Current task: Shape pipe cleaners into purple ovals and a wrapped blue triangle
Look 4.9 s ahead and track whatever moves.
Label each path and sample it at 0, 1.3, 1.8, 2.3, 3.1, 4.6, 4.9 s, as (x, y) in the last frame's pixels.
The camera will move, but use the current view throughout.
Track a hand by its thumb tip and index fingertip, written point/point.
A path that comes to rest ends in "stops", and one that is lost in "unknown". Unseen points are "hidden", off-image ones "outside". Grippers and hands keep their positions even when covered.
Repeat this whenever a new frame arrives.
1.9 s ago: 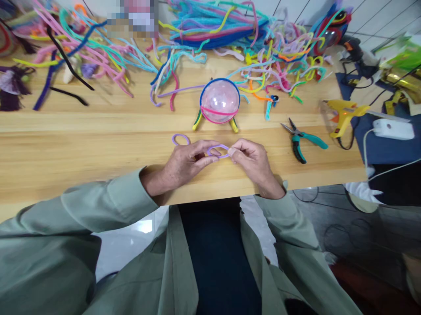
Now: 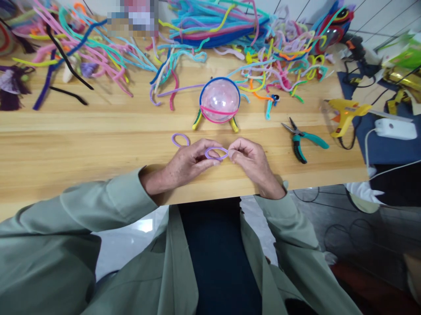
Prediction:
purple pipe cleaner oval: (181, 140) (182, 141) (200, 150) (217, 154) (220, 152) stops
left hand: (220, 164)/(221, 150) (176, 137)/(176, 136) (193, 144)/(189, 147) (212, 153)/(210, 147) (209, 156)/(209, 148) (217, 148)/(208, 156) (215, 148)/(212, 155)
right hand: (228, 153)/(231, 157) (234, 151)/(236, 154) (231, 152)/(233, 152) (223, 154)/(224, 150) (229, 151)/(228, 150) (229, 151)/(228, 134) (226, 151)/(224, 138)

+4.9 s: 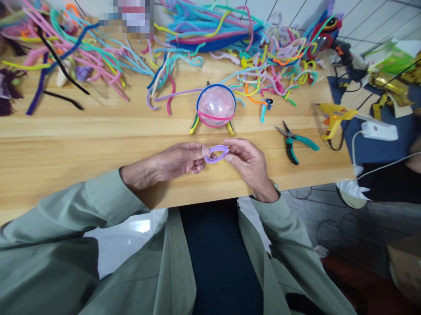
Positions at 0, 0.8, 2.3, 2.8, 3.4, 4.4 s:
left hand: (212, 153)/(209, 159) (216, 166)/(217, 142) (210, 163)/(215, 149) (209, 163)/(214, 149) (210, 163)/(210, 157) (212, 162)/(212, 156)
right hand: (222, 156)/(221, 143) (227, 148)/(226, 142) (225, 156)/(223, 149) (224, 156)/(223, 149) (226, 154)/(225, 148) (225, 158)/(220, 151)

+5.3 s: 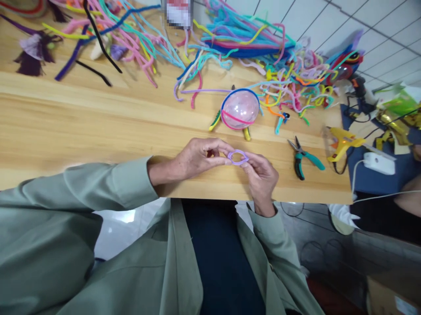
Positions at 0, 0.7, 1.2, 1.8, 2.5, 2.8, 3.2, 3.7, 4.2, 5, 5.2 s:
purple pipe cleaner oval: (238, 157) (235, 156) (231, 152) (232, 151) (234, 153) stops
purple pipe cleaner oval: (238, 158) (236, 156) (243, 152) (233, 145) stops
left hand: (236, 162)/(233, 156) (235, 164)/(234, 153) (232, 151)/(231, 146) (231, 149)/(234, 141) (232, 155)/(234, 147) (236, 152)/(236, 144) (233, 153)/(233, 146) (233, 151)/(232, 145) (231, 147)/(233, 141) (229, 163)/(233, 147) (229, 163)/(233, 148)
right hand: (239, 161)/(242, 154) (232, 163)/(232, 161) (235, 159)/(238, 158) (230, 157)/(230, 143) (233, 160)/(233, 144) (227, 163)/(233, 143) (228, 162)/(232, 144) (235, 161)/(235, 148) (241, 157)/(237, 166) stops

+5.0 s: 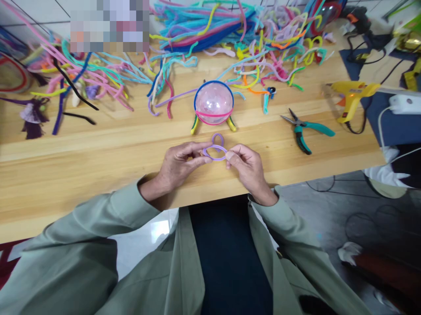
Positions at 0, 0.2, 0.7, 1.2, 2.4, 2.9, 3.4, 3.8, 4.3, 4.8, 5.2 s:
purple pipe cleaner oval: (216, 153) (217, 153) (216, 154) (215, 152) (228, 140) (230, 148) (238, 143) (234, 145) (234, 146) (233, 146) (233, 149)
purple pipe cleaner oval: (218, 141) (218, 141) (218, 141) (218, 141) (218, 141) (217, 142) (217, 144) (232, 146) (234, 148) stops
left hand: (213, 162)/(214, 145) (213, 163)/(214, 147) (214, 162)/(213, 149) (207, 148)/(212, 144) (209, 153)/(208, 144) (215, 141)/(213, 137) (216, 138)/(214, 138) (226, 142)/(222, 144) (233, 144)/(226, 144) (231, 139)/(223, 145) (237, 153)/(233, 137)
right hand: (224, 151)/(227, 161) (223, 152)/(227, 161) (222, 153)/(227, 163) (223, 152)/(226, 161) (236, 143)/(239, 153) (239, 150)/(242, 160) (248, 148)/(248, 156) (243, 149)/(241, 156) (241, 150)/(243, 159) (248, 149)/(239, 146) (244, 149)/(239, 154)

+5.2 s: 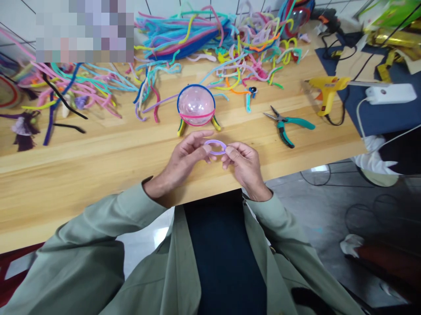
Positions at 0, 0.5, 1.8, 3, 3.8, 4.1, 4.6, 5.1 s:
purple pipe cleaner oval: (215, 147) (217, 152) (215, 148) (216, 149) (214, 149) (213, 148) (215, 146) (199, 143)
purple pipe cleaner oval: (215, 148) (217, 153) (215, 149) (216, 150) (214, 150) (213, 149) (215, 147) (198, 144)
left hand: (217, 149)/(214, 136) (216, 164)/(215, 151) (217, 157)/(212, 151) (209, 156)/(220, 141) (210, 159)/(214, 144) (208, 156)/(213, 139) (208, 155)/(215, 138) (191, 144)/(200, 143)
right hand: (225, 146)/(224, 151) (222, 148)/(226, 154) (221, 146)/(222, 146) (222, 149)/(226, 150) (222, 150)/(225, 150) (220, 148)/(223, 149) (222, 147)/(224, 147) (210, 146)/(205, 145)

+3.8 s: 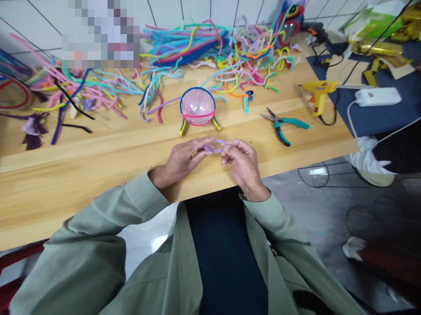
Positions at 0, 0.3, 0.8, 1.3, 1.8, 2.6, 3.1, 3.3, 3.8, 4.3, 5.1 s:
purple pipe cleaner oval: (215, 146) (214, 145) (216, 144) (201, 140) (188, 145) (193, 147) (192, 151) (192, 153) (192, 153) (195, 149) (193, 146)
purple pipe cleaner oval: (215, 147) (214, 146) (216, 145) (201, 141) (188, 146) (194, 149) (193, 153) (192, 155) (193, 154) (195, 151) (193, 146)
left hand: (211, 156)/(215, 142) (209, 153)/(213, 137) (209, 153)/(216, 136) (193, 140)/(201, 140) (182, 146)/(190, 149) (175, 148)/(186, 157) (178, 153)/(191, 161) (179, 156)/(192, 163) (181, 162)/(194, 164) (180, 154)/(192, 162) (195, 160)/(196, 142)
right hand: (223, 146)/(225, 147) (220, 145)/(223, 146) (222, 144)/(224, 145) (211, 143)/(206, 142) (200, 147)/(192, 147) (201, 146)/(202, 148) (197, 147)/(201, 149) (195, 152)/(200, 154) (196, 150)/(202, 151) (198, 146)/(203, 148) (195, 141)/(198, 147)

